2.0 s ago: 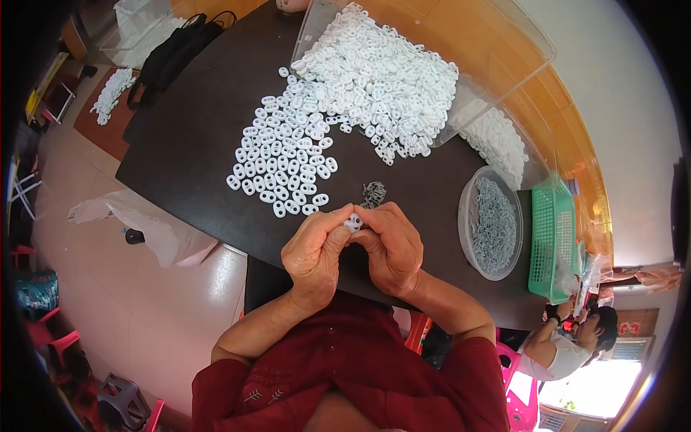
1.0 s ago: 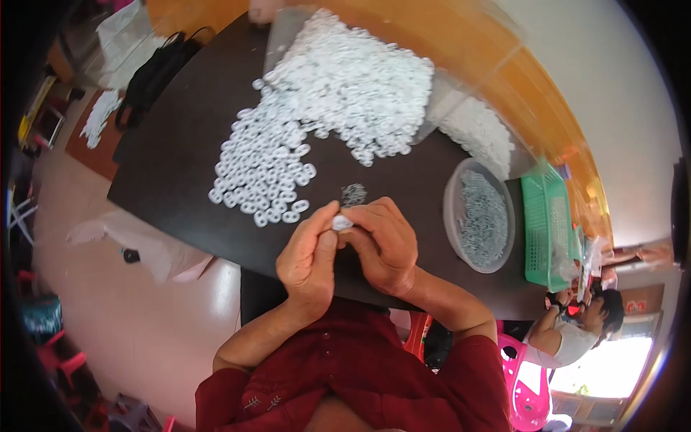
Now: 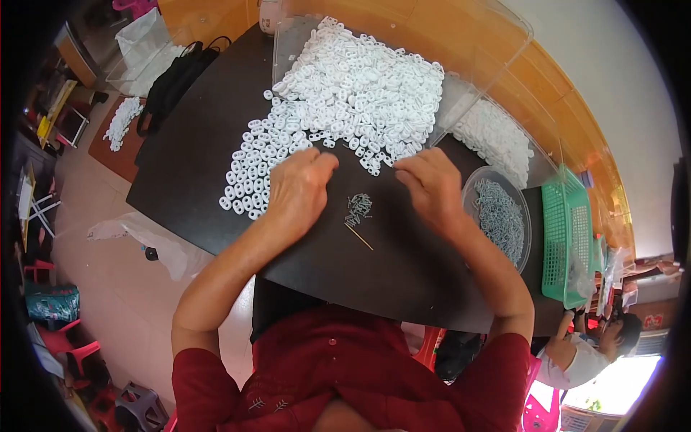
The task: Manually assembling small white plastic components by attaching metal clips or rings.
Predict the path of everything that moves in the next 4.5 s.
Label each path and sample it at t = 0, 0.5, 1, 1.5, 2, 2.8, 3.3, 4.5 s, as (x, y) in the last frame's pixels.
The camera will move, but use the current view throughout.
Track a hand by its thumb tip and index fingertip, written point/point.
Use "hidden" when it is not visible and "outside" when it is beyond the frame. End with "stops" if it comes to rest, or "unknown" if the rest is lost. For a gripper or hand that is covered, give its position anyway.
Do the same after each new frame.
left hand: (325, 171)/(331, 167) (314, 145)/(317, 142) (327, 145)/(331, 143) (330, 146)/(337, 143) (340, 159)/(353, 144) (343, 205)/(346, 204) (342, 218)/(346, 220) (332, 215)/(342, 218)
right hand: (404, 172)/(403, 165) (352, 147)/(352, 147) (363, 154)/(367, 154) (388, 166)/(391, 163) (394, 175)/(395, 172) (363, 214)/(362, 193) (355, 229)/(355, 205) (351, 225)/(350, 205)

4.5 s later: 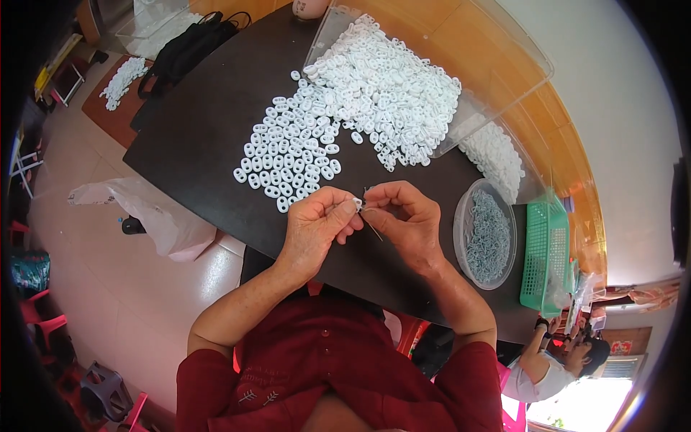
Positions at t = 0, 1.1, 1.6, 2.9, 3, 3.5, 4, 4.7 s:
small white plastic insert: (357, 203) (354, 199) (352, 200) (336, 185) (336, 186) (341, 193) (345, 201) (341, 202)
white oval two-hole plastic shell: (356, 137) (356, 137) (356, 137) hidden hidden (363, 181) (361, 191) (357, 194)
small metal spring: (363, 208) (359, 201) (357, 202) (346, 186) (346, 185) (350, 193) (353, 199) (349, 200)
left hand: (353, 201)/(359, 206) (350, 205)/(353, 199) (349, 205)/(352, 196) (334, 189)/(336, 185) (333, 189)/(335, 185) (340, 195)/(344, 184) (346, 204)/(348, 194) (343, 204)/(344, 195)
right hand: (368, 214)/(368, 194) (364, 207)/(364, 195) (363, 206)/(362, 199) (355, 140)/(362, 136) (355, 140)/(362, 138) (369, 176)/(361, 169) (368, 188)/(361, 179) (364, 191)/(358, 182)

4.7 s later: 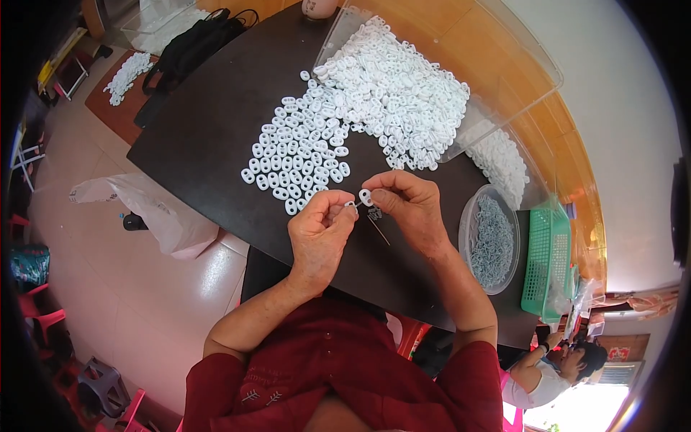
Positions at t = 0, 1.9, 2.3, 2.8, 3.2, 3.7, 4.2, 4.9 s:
small white plastic insert: (350, 205) (361, 212) (361, 217) (360, 223) (357, 226) (356, 229) (350, 226) (353, 232)
white oval two-hole plastic shell: (366, 198) (365, 204) (365, 208) (362, 214) (359, 218) (359, 220) stops
left hand: (351, 208)/(353, 198) (358, 208)/(362, 191) (355, 215)/(360, 194) (353, 219)/(357, 199) (349, 220)/(352, 205) (348, 225)/(355, 202) (356, 232)/(359, 206) (349, 236)/(357, 209)
right hand: (372, 195)/(367, 185) (364, 218)/(371, 192) (361, 224)/(367, 197) (358, 229)/(366, 204) (354, 234)/(364, 209) (357, 234)/(365, 212) (371, 224)/(362, 225) (369, 227)/(361, 228)

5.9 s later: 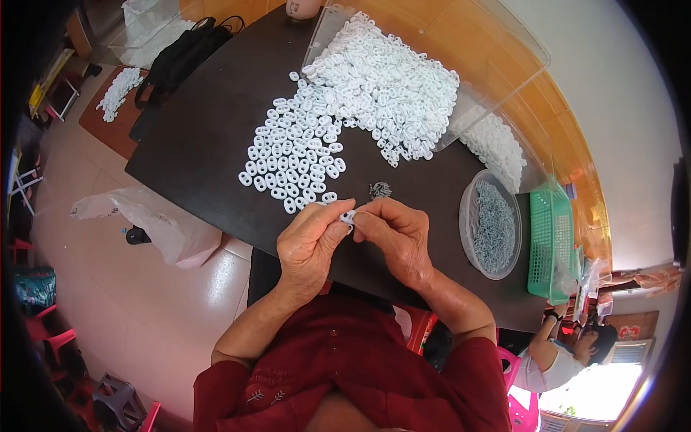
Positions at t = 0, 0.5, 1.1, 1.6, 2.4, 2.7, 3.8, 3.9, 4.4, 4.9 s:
white oval two-hole plastic shell: (350, 216) (347, 214) (347, 216) (346, 218) (344, 221) (345, 218) (532, 142) (542, 137) hidden hidden
left hand: (347, 225)/(349, 202) (341, 223)/(344, 199) (341, 223)/(343, 200) (339, 222)/(343, 202) (335, 220)/(340, 208) (334, 217)/(341, 209) (344, 205)/(347, 189) (348, 195)/(350, 181) (355, 162)/(363, 154) (372, 156)/(378, 156)
right hand: (360, 219)/(355, 221) (345, 232)/(353, 204) (344, 233)/(354, 206) (343, 234)/(354, 207) (343, 230)/(352, 209) (345, 227)/(354, 207) (531, 146)/(535, 142) (541, 138)/(547, 135) (404, 189)/(405, 180) (406, 192)/(406, 185)

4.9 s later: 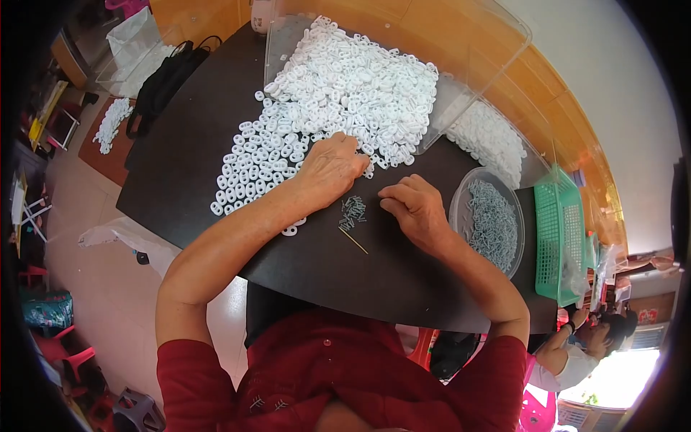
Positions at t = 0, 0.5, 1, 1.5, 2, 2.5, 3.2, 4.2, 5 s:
small white plastic insert: hidden hidden (326, 196) (325, 224) (334, 230) (326, 228) stops
small metal spring: hidden hidden hidden hidden (346, 232) (335, 227) (333, 232) (329, 229) (326, 227)
left hand: (348, 167)/(354, 166) (341, 167)/(341, 162) (319, 195)/(325, 197) (320, 224)/(325, 222) (328, 232)/(329, 230) (326, 233)/(329, 217) (326, 237)/(330, 232) (324, 236)/(327, 229) (323, 236)/(323, 225)
right hand: (385, 202)/(385, 195) (373, 205)/(371, 198) (370, 223)/(369, 217) (372, 225)/(371, 220) (357, 231)/(358, 227) (346, 231)/(341, 223) (340, 236)/(338, 223) (338, 232)/(334, 226) (334, 229)/(329, 220)

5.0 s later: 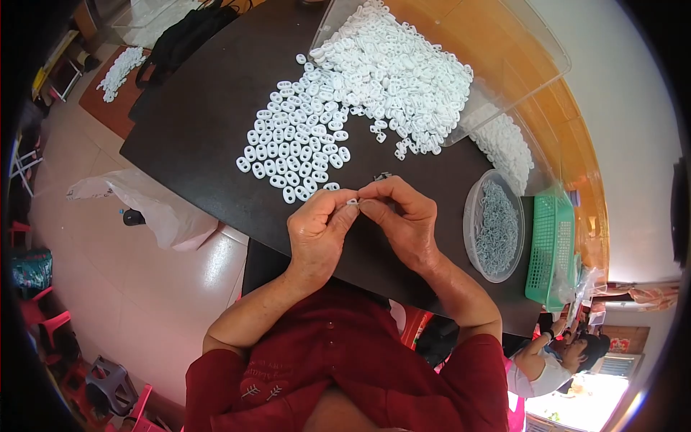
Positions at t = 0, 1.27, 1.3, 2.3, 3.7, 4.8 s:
white oval two-hole plastic shell: hidden hidden hidden (373, 127) (363, 192) (357, 194)
left hand: (354, 209)/(355, 199) (351, 207)/(351, 191) (351, 207)/(351, 191) (350, 205)/(352, 193) (346, 211)/(347, 191) (346, 212)/(344, 189)
right hand: (367, 204)/(364, 194) (398, 139)/(396, 132) (398, 134)/(395, 127) (376, 126)/(383, 124) (370, 194)/(363, 184) (365, 200)/(360, 189)

